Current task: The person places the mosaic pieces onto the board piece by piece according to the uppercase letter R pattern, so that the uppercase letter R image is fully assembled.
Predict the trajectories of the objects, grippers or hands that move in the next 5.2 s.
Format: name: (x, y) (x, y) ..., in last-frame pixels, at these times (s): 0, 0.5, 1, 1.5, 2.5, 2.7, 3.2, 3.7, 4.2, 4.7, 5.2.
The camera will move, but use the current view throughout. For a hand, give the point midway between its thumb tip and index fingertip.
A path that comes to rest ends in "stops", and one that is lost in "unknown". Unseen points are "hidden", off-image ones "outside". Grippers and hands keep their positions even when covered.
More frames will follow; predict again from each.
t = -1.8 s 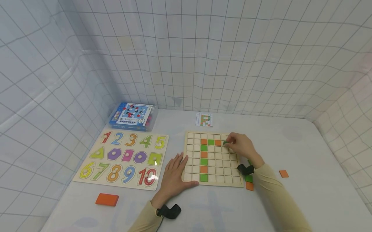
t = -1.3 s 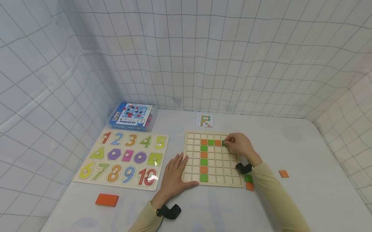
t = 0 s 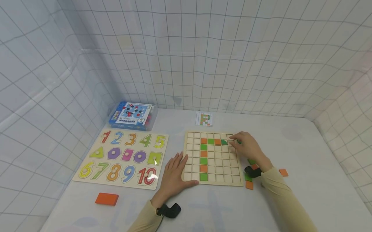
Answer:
light green square tile: (251, 161) (251, 161) (251, 161) (251, 161) (252, 160) (252, 159) (251, 159) (241, 151) (228, 147) (225, 148) (224, 148)
right hand: (224, 141) (238, 143) (245, 149) (246, 155) (246, 161) (245, 161) (243, 160) (235, 153) (223, 148) (219, 148) (219, 147)

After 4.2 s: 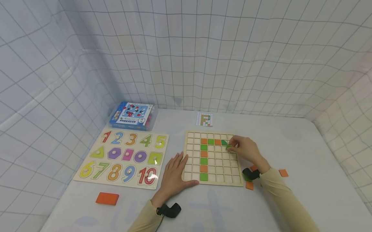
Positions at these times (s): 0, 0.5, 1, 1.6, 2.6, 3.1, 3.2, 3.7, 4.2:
right hand: (223, 148) (219, 148) (219, 148) (219, 149) (233, 137) (235, 139) (235, 140) (235, 141) (236, 142)

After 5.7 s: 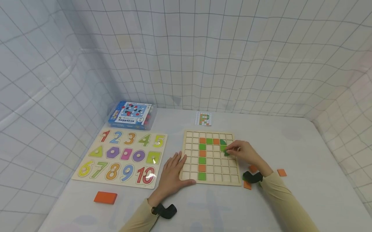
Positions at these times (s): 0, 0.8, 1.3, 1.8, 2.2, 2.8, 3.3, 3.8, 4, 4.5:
right hand: (220, 151) (217, 153) (216, 153) (218, 155) (222, 151) (243, 147) (246, 154) (246, 160) (246, 163) (246, 167)

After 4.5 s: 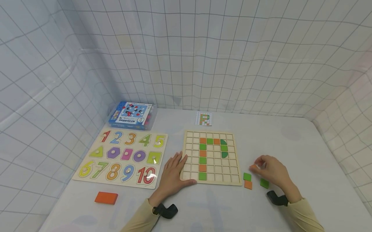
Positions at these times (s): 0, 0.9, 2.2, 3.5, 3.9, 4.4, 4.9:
orange square tile: (254, 167) (253, 166) (218, 153) stops
right hand: (247, 167) (246, 166) (213, 153) (212, 156) (217, 153) (231, 151) (240, 159)

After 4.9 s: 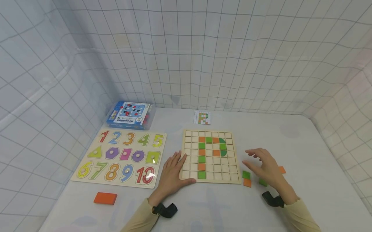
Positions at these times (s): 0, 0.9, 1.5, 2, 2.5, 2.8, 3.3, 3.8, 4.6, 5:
light green square tile: (246, 175) (246, 175) (246, 173) (246, 174) (246, 175) (247, 175) (246, 171) (232, 157) (210, 151) (209, 152)
right hand: (239, 158) (238, 169) (238, 174) (239, 175) (239, 176) (239, 176) (240, 172) (227, 158) (205, 151) (204, 151)

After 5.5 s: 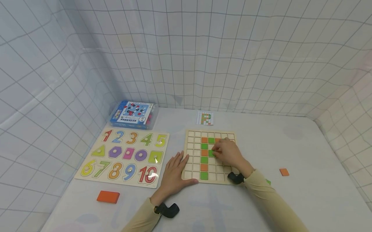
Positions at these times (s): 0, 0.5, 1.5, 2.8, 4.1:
right hand: (206, 152) (207, 153) (210, 152) (268, 149) (276, 167)

